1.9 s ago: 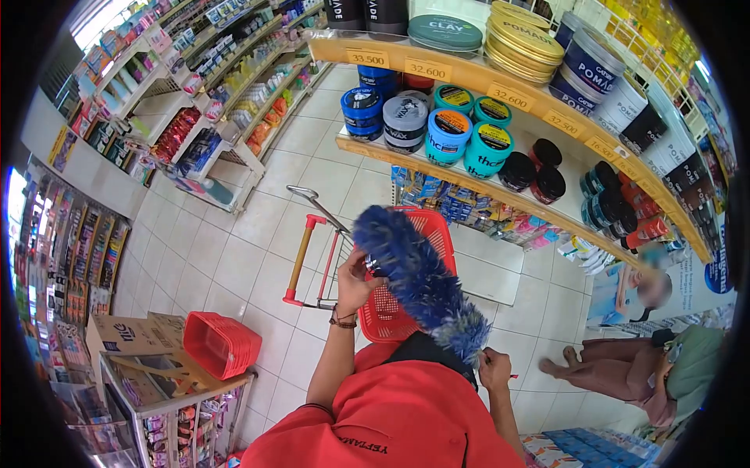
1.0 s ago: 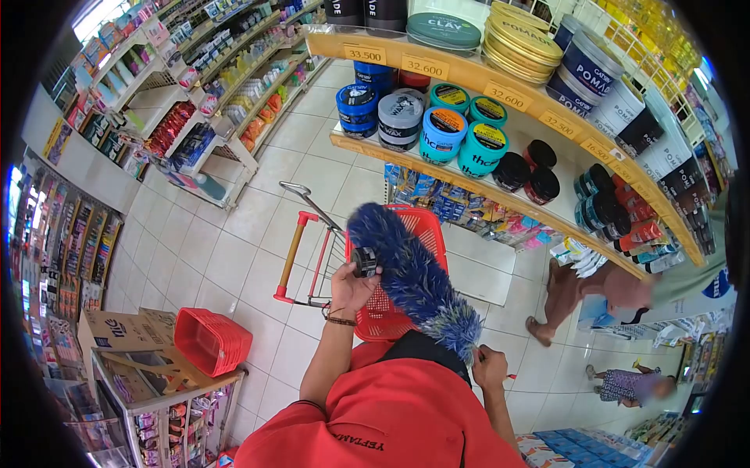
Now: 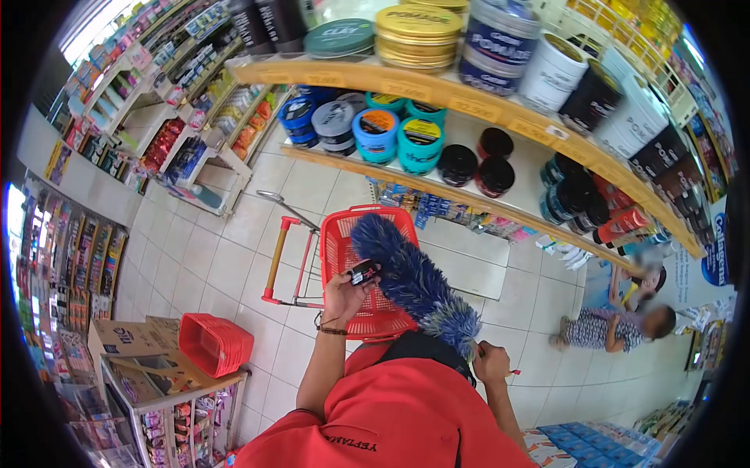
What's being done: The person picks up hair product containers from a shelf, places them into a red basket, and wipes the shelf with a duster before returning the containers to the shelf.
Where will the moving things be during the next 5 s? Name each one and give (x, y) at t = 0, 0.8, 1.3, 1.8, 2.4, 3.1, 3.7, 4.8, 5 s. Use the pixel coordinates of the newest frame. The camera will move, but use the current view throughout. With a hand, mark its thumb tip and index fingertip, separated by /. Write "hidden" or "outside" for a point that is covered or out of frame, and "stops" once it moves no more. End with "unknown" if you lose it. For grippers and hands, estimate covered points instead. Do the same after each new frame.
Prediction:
blue feather duster: (414, 281) (433, 298) (464, 291) (495, 304) (494, 358) (489, 332) (486, 348) (484, 347) (493, 343)
small black jar with red label: (363, 273) (414, 263) (500, 149) (481, 144) (466, 140) (465, 140) (460, 132) stops
left hand: (345, 275)/(367, 262) (407, 270)/(417, 247) (500, 171)/(515, 127) (486, 127)/(484, 107) (484, 123)/(483, 103) (469, 134)/(465, 117) (398, 299)/(379, 286) (397, 251)/(387, 236) (398, 257)/(388, 241)
right hand: (472, 344)/(479, 353) (485, 347)/(489, 352) (501, 356)/(502, 365) (509, 364)/(506, 375) (489, 400)/(486, 412) (490, 378)/(489, 390) (512, 372)/(515, 385) (515, 375)/(518, 388) (519, 370)/(522, 384)

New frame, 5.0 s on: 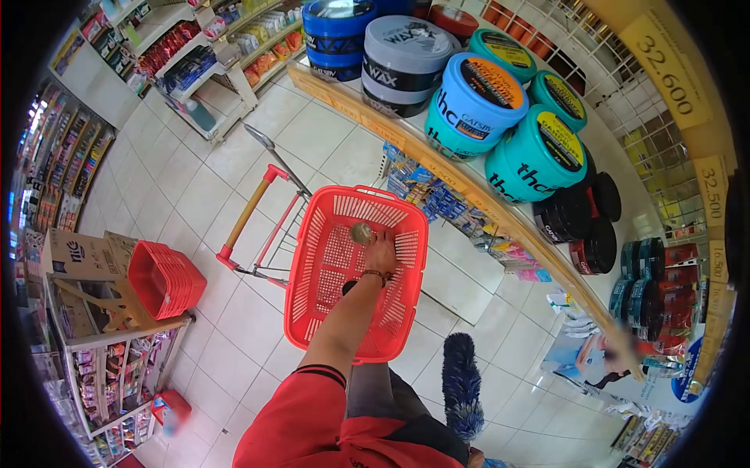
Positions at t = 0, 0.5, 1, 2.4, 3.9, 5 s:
blue feather duster: (462, 384) (449, 331) (412, 307) (394, 307) (451, 351) (365, 282)
small black jar with red label: (388, 239) (349, 301) (330, 298) (326, 267) (355, 321) (275, 265)
left hand: (393, 259)/(387, 236) (361, 312)/(350, 294) (344, 321)/(323, 281) (304, 254)/(336, 247) (334, 329)/(353, 312) (244, 276)/(265, 261)
right hand: (480, 422)/(477, 434) (469, 411)/(470, 420) (469, 392)/(474, 394) (441, 399)/(442, 403) (495, 396)/(486, 392) (440, 382)/(445, 386)

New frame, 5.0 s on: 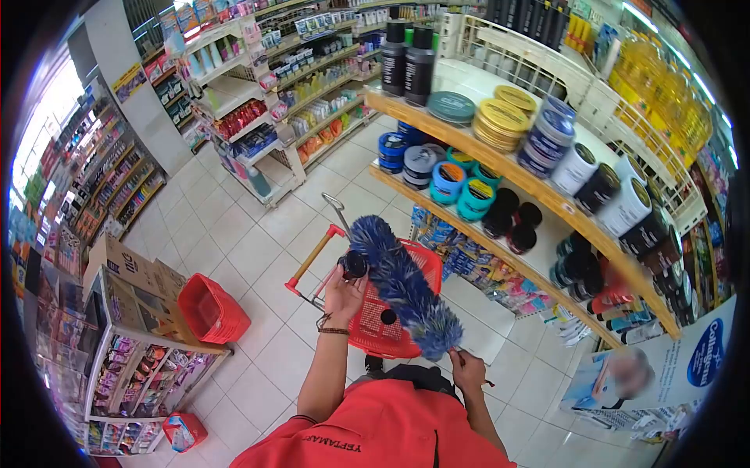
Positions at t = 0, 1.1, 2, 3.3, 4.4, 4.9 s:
blue feather duster: (402, 284) (417, 292) (417, 290) (423, 278) (393, 281) (398, 298)
small black jar with red label: (354, 264) (363, 258) (371, 261) (383, 257) hidden hidden
left hand: (339, 265)/(351, 260) (366, 275)/(360, 242) (379, 275)/(370, 240) (370, 250)/(385, 256) (363, 277)/(346, 256) (381, 289)/(358, 270)
right hand: (451, 352)/(456, 360) (445, 365)/(450, 375) (462, 365)/(466, 372) (473, 353)/(476, 361) (470, 341)/(472, 344) (477, 350)/(479, 351)

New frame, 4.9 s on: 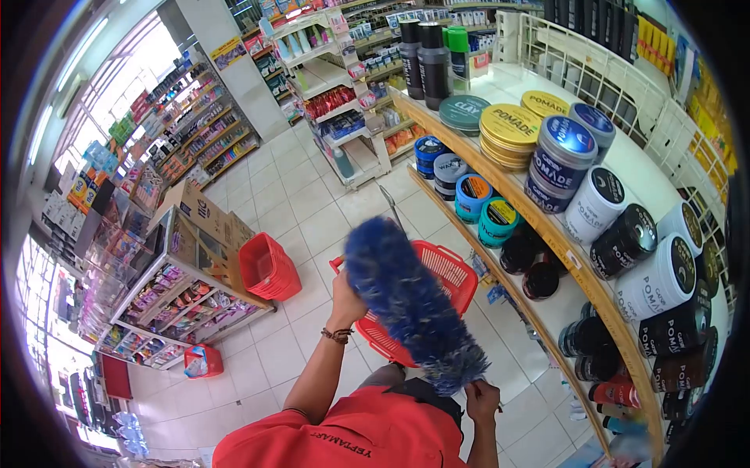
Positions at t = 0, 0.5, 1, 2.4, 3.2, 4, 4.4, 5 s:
blue feather duster: (410, 304) (422, 304) (423, 297) (431, 292) (435, 303) (439, 322) (459, 314) (457, 314)
small black jar with red label: hidden (383, 285) (373, 270) (365, 252) (372, 243) (525, 254) stops
left hand: (382, 288)/(368, 264) (390, 295)/(388, 267) (390, 276)/(370, 242) (380, 260)/(375, 249) (361, 229)/(377, 236) (517, 273)/(550, 231) (517, 265)/(548, 237) (543, 261)/(561, 242)
right hand: (465, 385)/(469, 386) (465, 383)/(467, 389) (465, 379)/(469, 387) (448, 383)/(450, 392) (450, 373)/(457, 385) (455, 374)/(460, 389) (467, 383)/(466, 396) (467, 380)/(467, 395)

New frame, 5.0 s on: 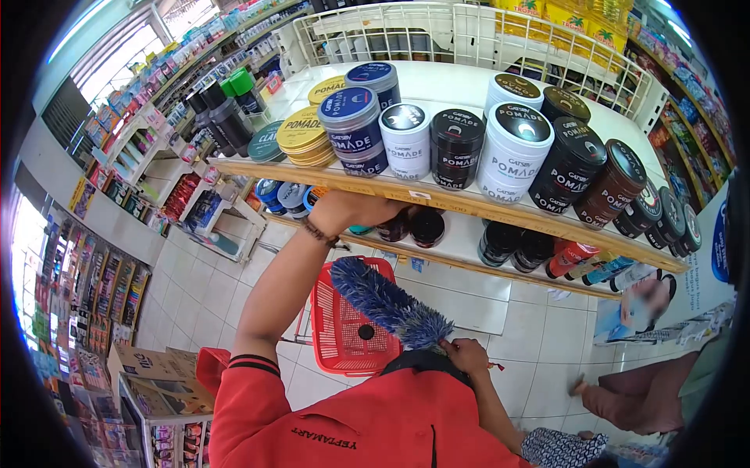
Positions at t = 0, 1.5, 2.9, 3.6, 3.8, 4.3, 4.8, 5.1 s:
blue feather duster: (389, 301) (400, 299) (416, 316) (393, 284) (387, 282) (415, 303) stops
left hand: (410, 213)/(415, 186) (451, 193)/(454, 174) (419, 265)/(422, 238) (416, 294)/(423, 268) (415, 295)/(421, 264) (383, 286)/(383, 250) (354, 277)/(351, 245) (343, 277)/(341, 247)

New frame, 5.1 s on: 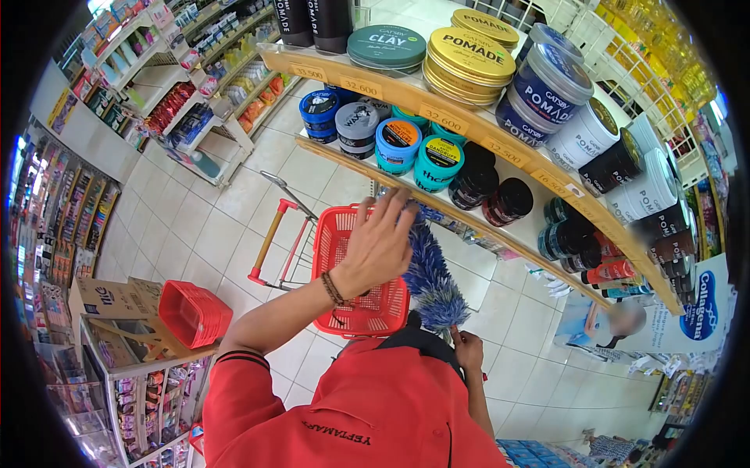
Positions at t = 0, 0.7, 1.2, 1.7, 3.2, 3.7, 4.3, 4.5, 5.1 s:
blue feather duster: (430, 271) (417, 274) (428, 279) (394, 290) (383, 296) (395, 285) (380, 275) (415, 276) (376, 271)
small black-lidded jar with gold label: hidden hidden hidden (350, 268) (323, 271) (321, 261) (339, 248) (345, 243) (314, 258)
left hand: (405, 240)/(417, 206) (354, 239)/(349, 223) (368, 288)/(361, 274) (351, 273)/(342, 255) (330, 282)/(320, 263) (327, 269)/(298, 252) (345, 264)/(332, 242) (351, 259)/(337, 241) (331, 259)/(325, 246)
right hand: (453, 327)/(457, 343) (443, 344)/(447, 359) (449, 353)/(448, 368) (437, 354)/(444, 366) (427, 361)/(438, 372) (441, 351)/(448, 360) (454, 340)/(460, 346) (465, 331)/(472, 340) (452, 330)/(460, 334)

